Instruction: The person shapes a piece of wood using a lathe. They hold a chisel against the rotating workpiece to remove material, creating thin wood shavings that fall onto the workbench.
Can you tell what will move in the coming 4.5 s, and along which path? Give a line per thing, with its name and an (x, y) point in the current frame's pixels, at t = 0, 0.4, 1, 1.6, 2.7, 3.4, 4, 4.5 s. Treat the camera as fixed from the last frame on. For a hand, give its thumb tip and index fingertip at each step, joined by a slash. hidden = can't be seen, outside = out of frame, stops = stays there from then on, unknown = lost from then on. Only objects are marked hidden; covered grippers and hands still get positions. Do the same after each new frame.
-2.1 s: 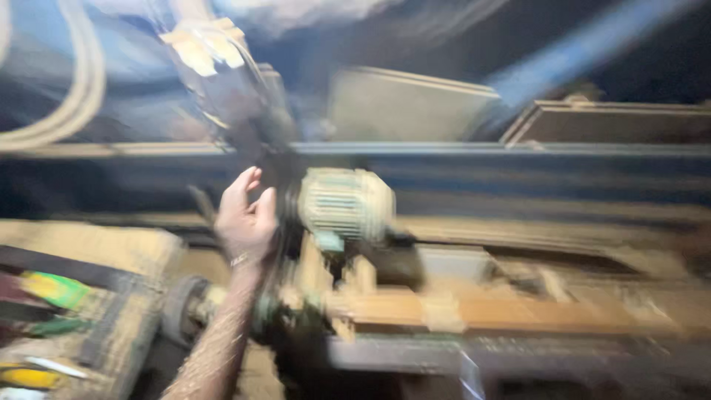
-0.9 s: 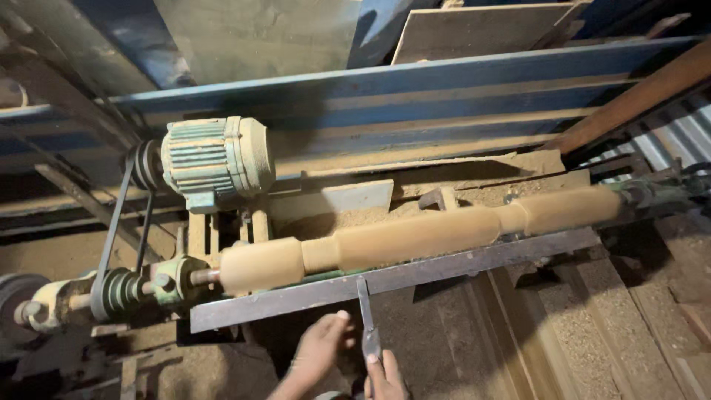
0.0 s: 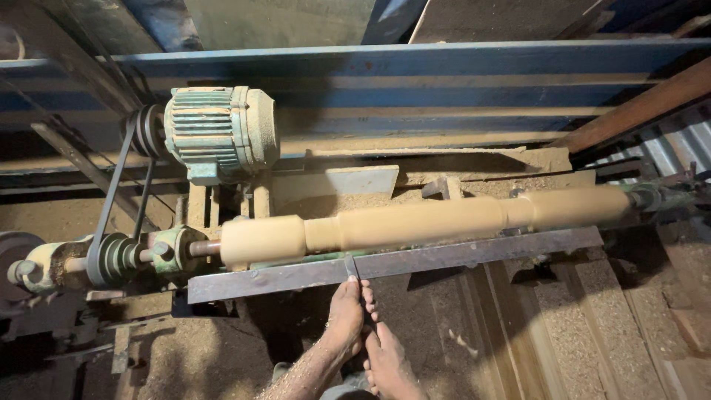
left hand: (351, 279)/(366, 286) (365, 280)/(377, 294) (356, 278)/(370, 290) (369, 278)/(381, 293) (353, 276)/(370, 288) (368, 278)/(382, 289) (365, 274)/(380, 290) (360, 274)/(373, 287)

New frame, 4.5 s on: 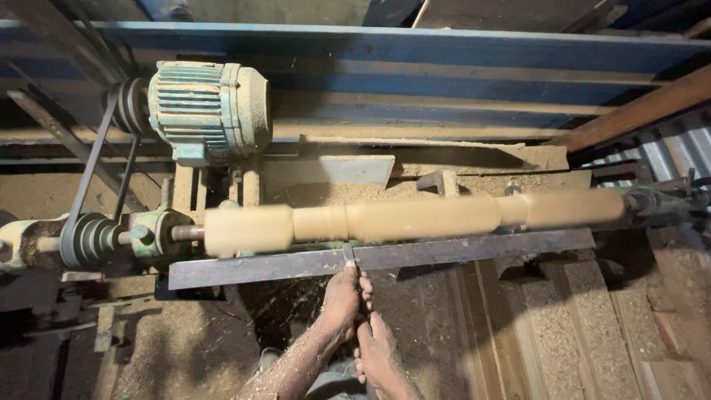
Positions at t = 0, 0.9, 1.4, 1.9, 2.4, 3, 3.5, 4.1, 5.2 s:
metal wood-turning chisel: (362, 306) (362, 298) (362, 308) (362, 308) (357, 309) (353, 307) (358, 302) (358, 308) (399, 308)
left hand: (350, 265)/(363, 278) (336, 263)/(363, 280) (359, 268)/(371, 283) (355, 265)/(370, 279) (346, 265)/(362, 279) (339, 267)/(357, 282) (336, 265)/(360, 284) (349, 263)/(370, 288) (391, 265)/(404, 280)
right hand: (361, 320)/(354, 321) (369, 306)/(364, 315) (357, 327)/(350, 324) (362, 325)/(355, 324) (356, 324)/(349, 321) (356, 322)/(349, 317) (362, 312)/(354, 310) (358, 323)/(352, 316) (400, 323)/(391, 320)

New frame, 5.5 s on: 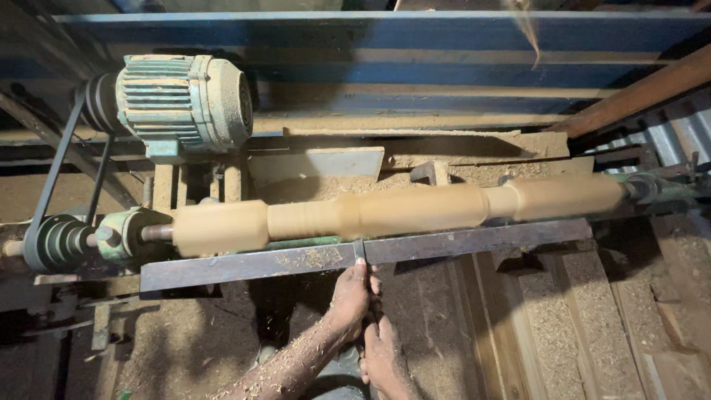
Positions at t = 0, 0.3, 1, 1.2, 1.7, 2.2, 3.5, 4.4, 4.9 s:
left hand: (359, 260)/(375, 273) (350, 261)/(365, 275) (367, 261)/(381, 274) (364, 260)/(379, 274) (356, 258)/(370, 273) (342, 256)/(360, 276) (349, 257)/(365, 273) (363, 260)/(377, 275) (361, 258)/(376, 274)

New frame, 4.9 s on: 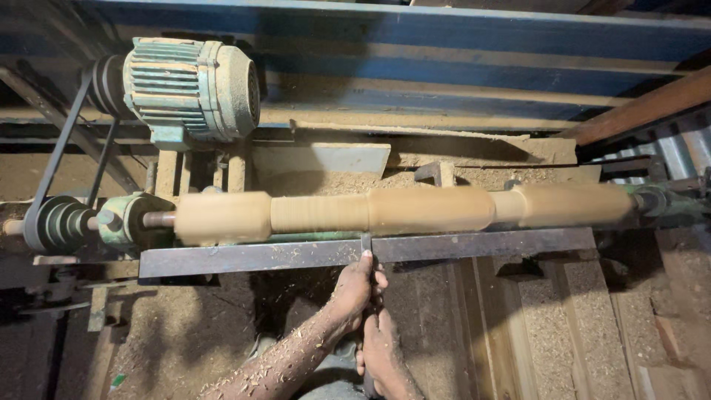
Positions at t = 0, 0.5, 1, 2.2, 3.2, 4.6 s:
metal wood-turning chisel: (372, 301) (372, 300) (368, 300) (359, 296) (372, 301) (348, 295)
left hand: (366, 254)/(380, 271) (363, 254)/(378, 271) (358, 254)/(373, 271) (342, 253)/(360, 271) (368, 253)/(382, 270) (333, 254)/(350, 269)
right hand: (371, 311)/(362, 309) (372, 306)/(360, 311) (370, 308)/(358, 312) (363, 308)/(355, 312) (371, 313)/(361, 316) (350, 311)/(343, 318)

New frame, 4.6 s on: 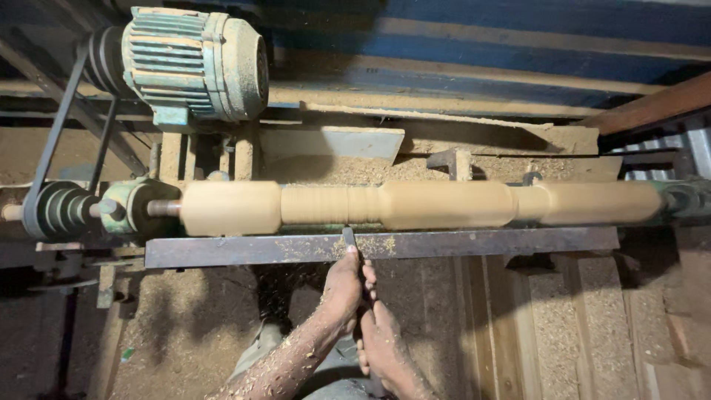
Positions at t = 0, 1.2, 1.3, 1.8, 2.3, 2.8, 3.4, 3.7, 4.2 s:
metal wood-turning chisel: (366, 292) (382, 298) (381, 298) (362, 295) (385, 292) (394, 296) (441, 299) (434, 299) (425, 296)
left hand: (351, 250)/(368, 266) (377, 250)/(392, 280) (375, 251)/(390, 275) (348, 250)/(366, 269) (365, 248)/(394, 273) (387, 250)/(407, 280) (437, 254)/(450, 272) (429, 252)/(441, 278) (414, 251)/(428, 277)
right hand: (367, 309)/(360, 315) (382, 315)/(373, 310) (382, 316)/(373, 308) (365, 313)/(358, 319) (392, 303)/(382, 308) (396, 311)/(386, 318) (441, 314)/(430, 312) (434, 309)/(429, 302) (426, 312)/(417, 308)

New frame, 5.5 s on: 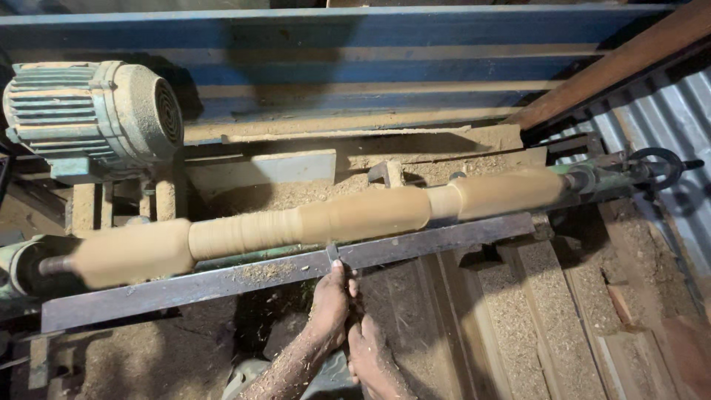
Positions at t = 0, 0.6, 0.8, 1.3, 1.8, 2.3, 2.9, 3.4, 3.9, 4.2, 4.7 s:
metal wood-turning chisel: (351, 304) (339, 305) (333, 305) (334, 303) (342, 305) (341, 303) (335, 302) (332, 300) (341, 308) stops
left hand: (336, 263)/(354, 281) (323, 265)/(338, 281) (314, 266)/(331, 280) (319, 266)/(336, 277) (331, 267)/(347, 281) (327, 265)/(344, 281) (317, 265)/(337, 279) (307, 266)/(332, 281) (333, 270)/(347, 281) (331, 267)/(348, 279) (325, 266)/(341, 279)
right hand: (353, 321)/(349, 318) (343, 316)/(335, 319) (338, 312)/(328, 319) (339, 314)/(332, 318) (346, 320)/(340, 322) (345, 315)/(337, 315) (340, 315)/(335, 312) (341, 310)/(334, 313) (340, 323)/(335, 324) (342, 324)/(338, 319) (340, 318)/(335, 320)

